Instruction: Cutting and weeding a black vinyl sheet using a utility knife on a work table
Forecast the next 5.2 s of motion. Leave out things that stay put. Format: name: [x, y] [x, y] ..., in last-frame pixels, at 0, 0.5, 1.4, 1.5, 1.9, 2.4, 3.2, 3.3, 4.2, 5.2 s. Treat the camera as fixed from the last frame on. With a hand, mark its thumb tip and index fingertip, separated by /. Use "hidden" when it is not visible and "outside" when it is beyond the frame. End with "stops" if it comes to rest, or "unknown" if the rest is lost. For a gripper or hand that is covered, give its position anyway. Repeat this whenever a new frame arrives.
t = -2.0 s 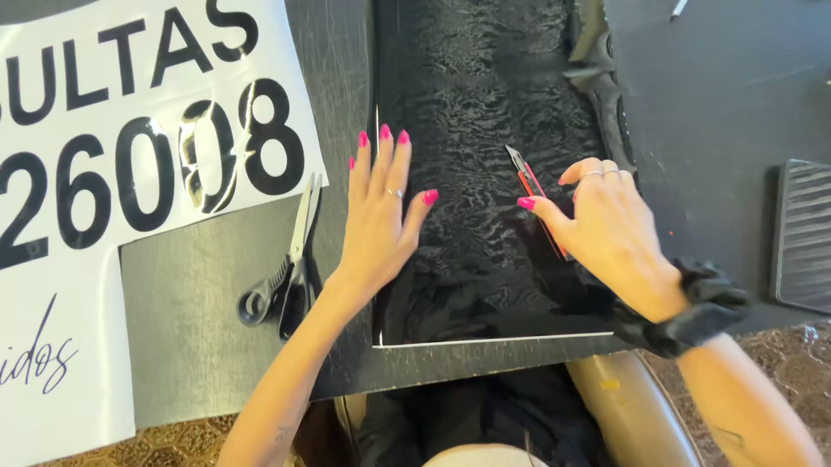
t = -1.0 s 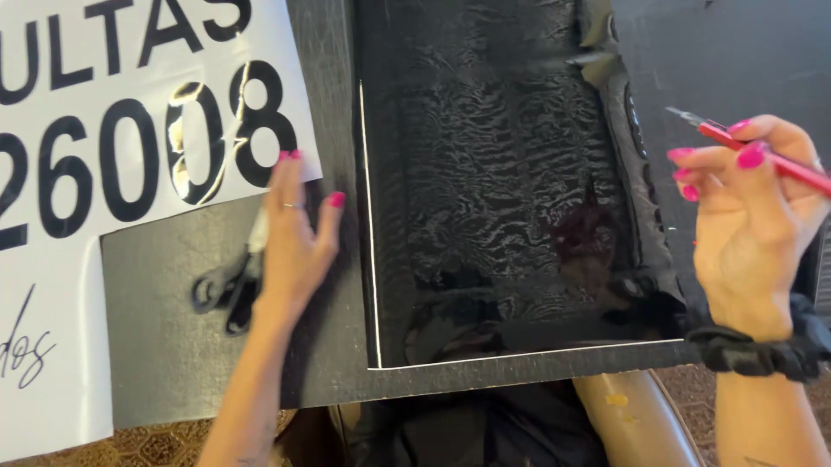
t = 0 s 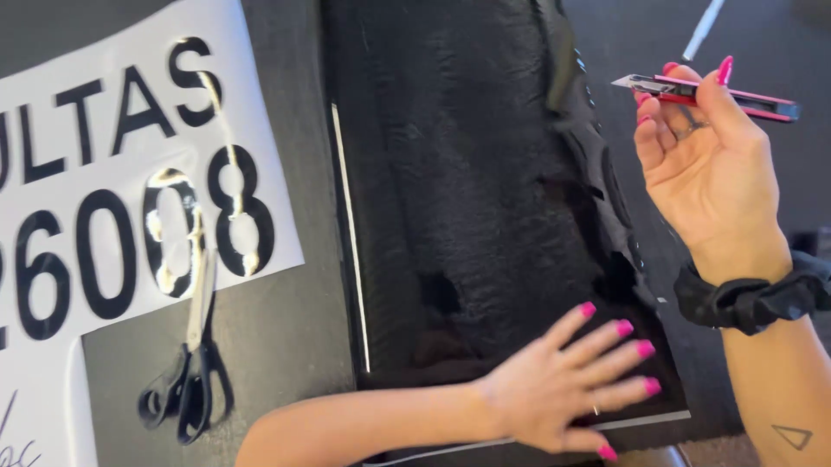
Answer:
red utility knife: [708, 96] [743, 254] [725, 270] [719, 272] [685, 246] [596, 263] [556, 184] [557, 185] [516, 159] [566, 244]
black vinyl sheet: [487, 221] [447, 220] [441, 237] [441, 238] [440, 246] [440, 246] [436, 232] [436, 233] [446, 235] [454, 248]
left hand: [611, 453]/[654, 387] [547, 329]/[582, 288] [542, 327]/[606, 305] [549, 329]/[605, 305] [547, 387]/[561, 370] [521, 353]/[527, 332] [447, 256]/[416, 181] [448, 255]/[416, 180] [486, 303]/[452, 218] [399, 278]/[378, 178]
right hand: [708, 75]/[673, 72] [695, 244]/[689, 231] [668, 270]/[679, 275] [668, 272]/[681, 274] [724, 288]/[699, 285] [616, 303]/[578, 266] [546, 153]/[537, 161] [551, 146]/[542, 158] [515, 168]/[505, 130] [524, 177]/[531, 205]

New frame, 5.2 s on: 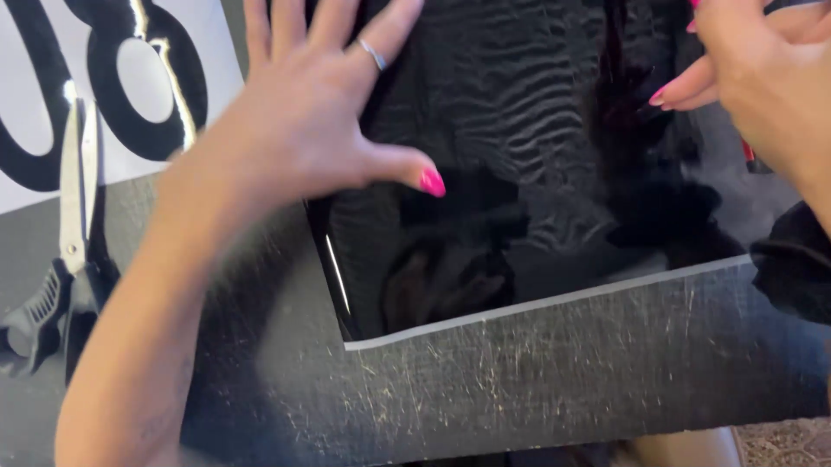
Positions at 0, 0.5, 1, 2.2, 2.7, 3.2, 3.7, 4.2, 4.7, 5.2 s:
red utility knife: [749, 149] [727, 208] [711, 33] outside outside outside [607, 5] [623, 47] [621, 99] [603, 149]
black vinyl sheet: [519, 143] [522, 136] [524, 130] [496, 85] [515, 95] [509, 102] [502, 108] [505, 114] [518, 117] [542, 111]
right hand: [705, 7]/[690, 71] [699, 83]/[641, 107] [700, 39]/[654, 7] outside outside/[604, 8] outside/[621, 33] [596, 11]/outside [606, 47]/outside [607, 101]/[592, 40] [593, 147]/[589, 84]

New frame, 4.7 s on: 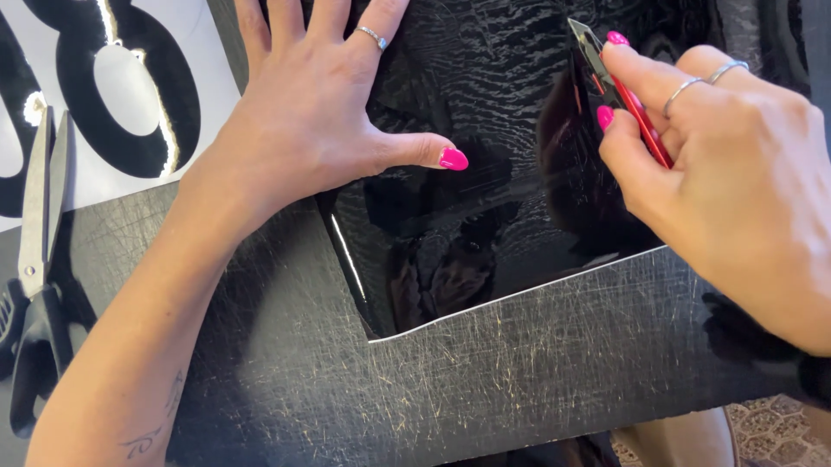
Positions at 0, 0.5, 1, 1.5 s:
red utility knife: [632, 110] [618, 161] [622, 206] [641, 260]
black vinyl sheet: [519, 123] [537, 120] [543, 121] [564, 133]
left hand: [464, 164]/outside [498, 177]/outside [510, 178]/outside [509, 181]/outside
right hand: [619, 113]/[601, 50] [609, 161]/[600, 95] [607, 212]/[603, 143] [633, 262]/[616, 184]

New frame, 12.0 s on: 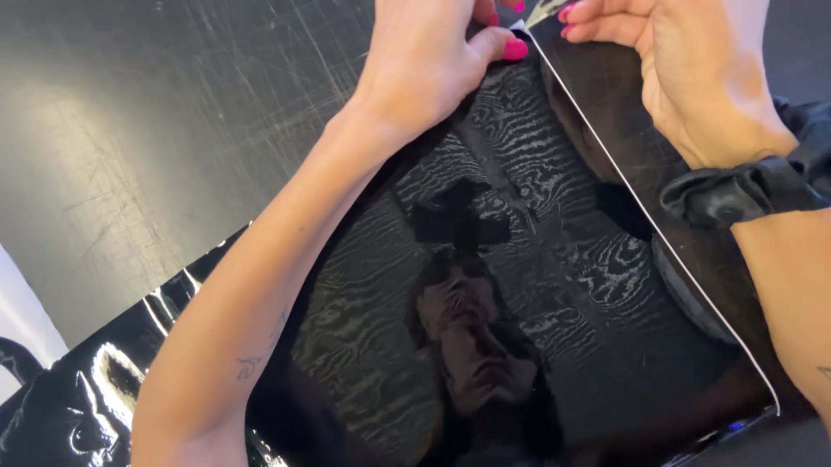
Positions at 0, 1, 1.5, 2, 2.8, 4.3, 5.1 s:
red utility knife: hidden [649, 166] [657, 182] [478, 261] [440, 222] [414, 231] [436, 280]
black vinyl sheet: [441, 298] [371, 371] [351, 414] [312, 373] [345, 356] [305, 384] [320, 398]
left hand: [520, 40]/[491, 34] [485, 47]/[525, 25] [499, 99]/[474, 107] [520, 87]/[452, 47] [445, 54]/[453, 50] [408, 94]/[422, 79] [430, 101]/[418, 84]

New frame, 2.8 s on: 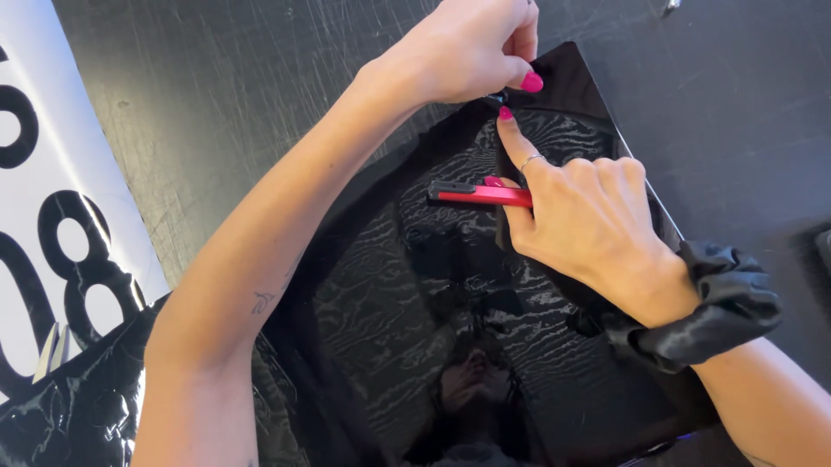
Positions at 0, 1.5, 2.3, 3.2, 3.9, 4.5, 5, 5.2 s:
red utility knife: [500, 196] [478, 203] [498, 238] [504, 217] stops
black vinyl sheet: [409, 305] [369, 331] [391, 334] [382, 336] [380, 338] stops
left hand: [513, 69]/[521, 67] [485, 95]/[496, 86] [507, 99]/[502, 85] [527, 85]/[505, 92] [524, 80]/[506, 83] [522, 82]/[503, 93] [526, 89]/[497, 99] [522, 92]/[504, 99]
right hand: [515, 186]/[506, 111] [516, 196]/[471, 132] [515, 211]/[508, 159] [529, 208]/[513, 145] [522, 202]/[512, 147] [525, 210]/[510, 147] [525, 213]/[505, 140] [526, 216]/[509, 148]

